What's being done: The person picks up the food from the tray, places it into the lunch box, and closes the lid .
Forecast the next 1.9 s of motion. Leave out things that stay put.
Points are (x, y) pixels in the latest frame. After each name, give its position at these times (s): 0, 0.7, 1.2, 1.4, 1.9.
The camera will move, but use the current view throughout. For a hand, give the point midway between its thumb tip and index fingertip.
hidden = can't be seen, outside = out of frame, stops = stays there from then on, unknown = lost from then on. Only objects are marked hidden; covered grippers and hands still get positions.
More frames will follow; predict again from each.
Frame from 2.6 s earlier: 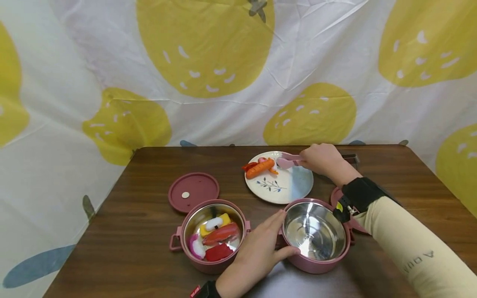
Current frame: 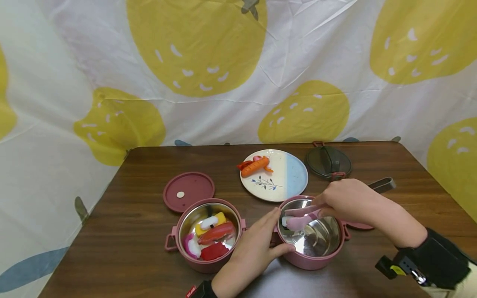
pink-tipped metal tongs: (319, 212) (321, 213) (323, 201) (325, 186) (292, 158)
right hand: (306, 209) (308, 212) (310, 198) (313, 186) (285, 160)

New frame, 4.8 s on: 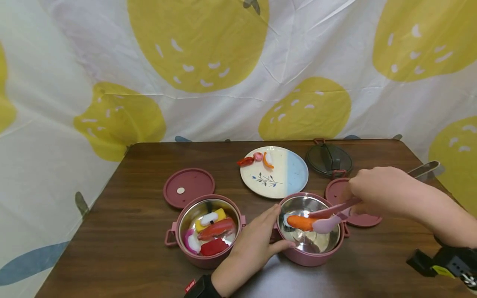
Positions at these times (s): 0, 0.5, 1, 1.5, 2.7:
pink-tipped metal tongs: (344, 210) (340, 221) (336, 225) (338, 223) (312, 162)
orange toy sausage: (304, 223) (305, 238) (303, 244) (303, 243) (305, 233)
right hand: (339, 209) (332, 222) (327, 224) (331, 225) (301, 167)

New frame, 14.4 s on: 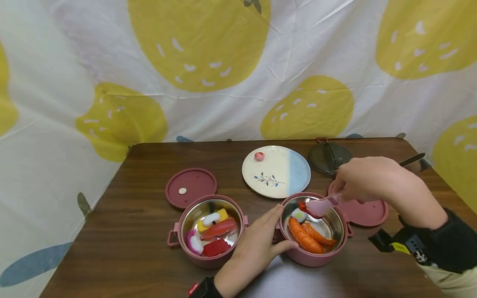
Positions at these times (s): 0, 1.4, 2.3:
pink-tipped metal tongs: (336, 199) (342, 208) (303, 153)
slender red toy food: (305, 206) (312, 218) (318, 221)
right hand: (323, 198) (333, 208) (290, 154)

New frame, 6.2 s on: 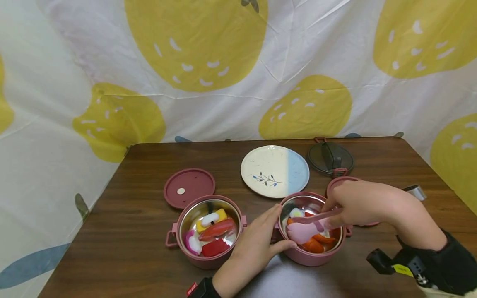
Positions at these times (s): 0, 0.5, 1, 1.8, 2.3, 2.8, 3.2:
pink-tipped metal tongs: (326, 219) (333, 191) (323, 175) (319, 189) (327, 196) stops
right hand: (312, 220) (313, 190) (310, 176) (306, 188) (325, 178) (331, 185) (331, 200)

